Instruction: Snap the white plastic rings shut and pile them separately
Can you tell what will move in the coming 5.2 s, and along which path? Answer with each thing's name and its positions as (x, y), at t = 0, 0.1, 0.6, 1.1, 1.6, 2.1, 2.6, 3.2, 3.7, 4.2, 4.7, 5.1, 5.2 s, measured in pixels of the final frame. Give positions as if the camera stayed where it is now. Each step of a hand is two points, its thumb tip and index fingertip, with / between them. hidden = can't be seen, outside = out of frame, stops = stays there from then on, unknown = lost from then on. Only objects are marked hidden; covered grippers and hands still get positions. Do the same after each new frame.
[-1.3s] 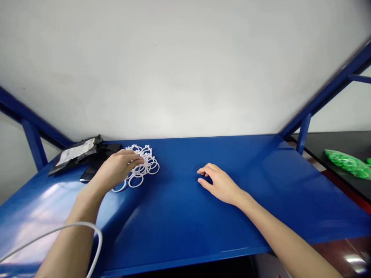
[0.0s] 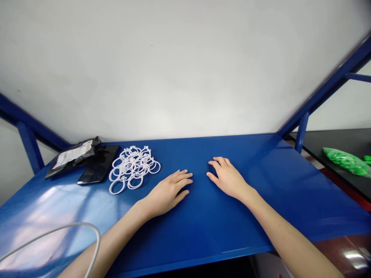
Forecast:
white plastic ring: (154, 167) (154, 167) (154, 167) (154, 167) (154, 167) (163, 167) (172, 167) (197, 183) (192, 184) (187, 182) (191, 186) (193, 185) (193, 183)
left hand: (187, 191)/(194, 183) (187, 191)/(194, 183) (187, 191)/(194, 183) (186, 191)/(194, 183) (187, 191)/(194, 184) (164, 169)/(162, 170) (174, 175)/(179, 175) (192, 196)/(197, 197) (194, 189)/(191, 177) (192, 185)/(186, 178) (194, 190)/(191, 187) (188, 181)/(188, 181) (189, 181)/(188, 182)
right hand: (209, 172)/(209, 162) (208, 172)/(209, 162) (209, 173)/(209, 163) (209, 173)/(209, 163) (209, 173)/(209, 163) (208, 174)/(208, 164) (208, 174)/(207, 164) (196, 177)/(195, 179) (192, 188)/(195, 190) (193, 187)/(194, 187) (191, 188)/(192, 187) (195, 180)/(194, 180) (194, 180)/(194, 180)

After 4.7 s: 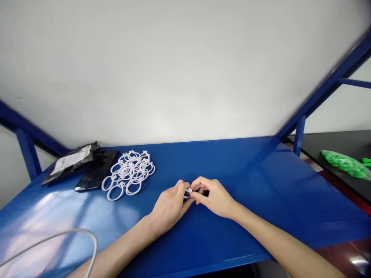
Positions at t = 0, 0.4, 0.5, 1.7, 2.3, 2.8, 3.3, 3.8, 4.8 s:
white plastic ring: (188, 192) (191, 191) (191, 189) (190, 190) (190, 188) (232, 160) (235, 161) stops
left hand: (193, 195)/(189, 192) (186, 186)/(187, 186) (187, 186)/(187, 188) (188, 192)/(190, 193) (185, 187)/(189, 186) (143, 162)/(141, 166) (185, 186)/(187, 188) (188, 188)/(187, 190) (189, 193)/(190, 195)
right hand: (189, 194)/(190, 192) (193, 185)/(193, 185) (192, 186)/(192, 185) (192, 192)/(192, 197) (191, 189)/(191, 191) (228, 159)/(231, 157) (192, 190)/(191, 191) (192, 187)/(193, 187) (193, 192)/(192, 199)

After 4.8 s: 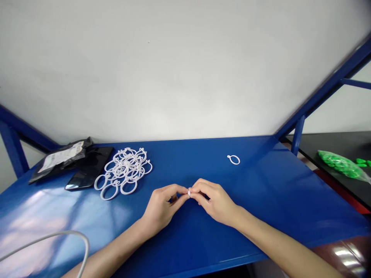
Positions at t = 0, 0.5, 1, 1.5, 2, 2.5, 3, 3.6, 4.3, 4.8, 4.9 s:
white plastic ring: (190, 192) (208, 164) (228, 160) (232, 156) stops
white plastic ring: hidden hidden hidden (190, 193) (189, 193) (189, 186) (228, 158) (227, 155) stops
white plastic ring: hidden hidden hidden hidden hidden hidden hidden (149, 163) (193, 183) (193, 189) (192, 189)
left hand: (188, 192)/(189, 194) (152, 163)/(152, 163) (125, 158)/(124, 159) (189, 194)/(188, 196) (188, 194)/(186, 196) (184, 188)/(186, 187) (144, 168)/(141, 164) (152, 167)/(150, 169) (186, 190)/(190, 190) (185, 189)/(187, 190) (185, 189)/(187, 189)
right hand: (192, 192)/(190, 199) (207, 167)/(204, 167) (223, 157)/(224, 157) (190, 192)/(187, 193) (190, 193)/(189, 196) (190, 185)/(189, 187) (225, 157)/(225, 156) (204, 173)/(203, 171) (192, 189)/(190, 192) stops

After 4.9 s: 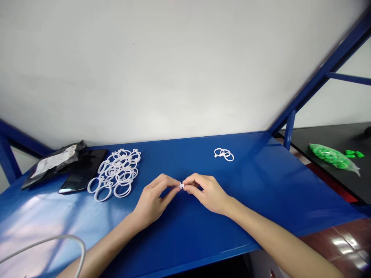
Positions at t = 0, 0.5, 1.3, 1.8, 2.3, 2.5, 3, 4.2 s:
white plastic ring: (182, 185) (181, 191) (206, 156) (218, 151) stops
white plastic ring: hidden hidden hidden hidden (175, 184) (181, 190) (180, 188) (194, 166)
left hand: (177, 186)/(180, 187) (180, 193)/(181, 196) (146, 164)/(142, 160) (137, 163)/(135, 168) (173, 182)/(175, 185) (178, 188)/(179, 190) (178, 188)/(179, 190) (150, 162)/(148, 159)
right hand: (184, 186)/(182, 187) (184, 192)/(183, 197) (204, 160)/(204, 161) (206, 160)/(205, 160) (186, 184)/(182, 175) (182, 187)/(180, 188) (181, 186)/(181, 190) (193, 169)/(191, 171)

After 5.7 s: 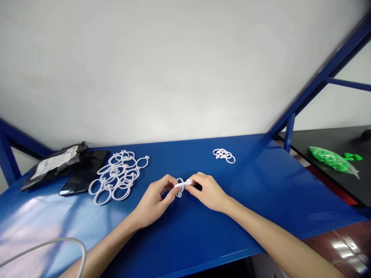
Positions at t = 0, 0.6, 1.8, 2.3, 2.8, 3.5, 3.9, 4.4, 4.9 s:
white plastic ring: (181, 187) (185, 179) (187, 185) (183, 189) (181, 188) (183, 192) (185, 186) (226, 154) (223, 153)
white plastic ring: (183, 184) (180, 180) (148, 172) (148, 172) (148, 172) (148, 172) (148, 172) (152, 174) (177, 186)
left hand: (180, 186)/(179, 189) (179, 184)/(179, 186) (156, 169)/(160, 161) (183, 199)/(187, 200) (180, 188)/(180, 189) (183, 197)/(182, 200) (182, 189)/(183, 185) (155, 176)/(155, 172) (176, 187)/(180, 186)
right hand: (185, 186)/(188, 190) (184, 189)/(186, 192) (189, 184)/(193, 188) (188, 183)/(189, 190) (186, 189)/(183, 188) (186, 195)/(183, 199) (186, 187)/(184, 188) (224, 152)/(224, 150) (190, 182)/(187, 177)

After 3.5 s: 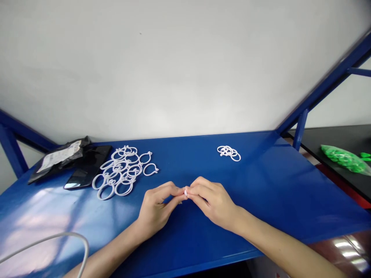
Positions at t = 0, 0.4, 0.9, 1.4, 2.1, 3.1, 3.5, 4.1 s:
white plastic ring: (186, 192) (188, 185) (232, 152) (229, 152) hidden hidden hidden hidden
white plastic ring: (150, 169) (150, 169) (155, 171) (180, 185) (187, 188) (223, 151) hidden hidden
white plastic ring: (145, 158) (145, 158) (145, 158) (145, 158) (145, 158) (148, 158) (172, 171) (188, 191)
left hand: (186, 196)/(185, 199) (185, 187)/(186, 184) (157, 173)/(158, 169) (179, 186)/(183, 184) (185, 190)/(185, 192) (151, 160)/(150, 164) (170, 173)/(169, 177) (184, 187)/(184, 189)
right hand: (189, 194)/(186, 198) (189, 186)/(187, 186) (229, 150)/(228, 147) (194, 180)/(190, 175) (188, 189)/(188, 194) (222, 150)/(220, 151) (205, 164)/(203, 163) (187, 187)/(188, 192)

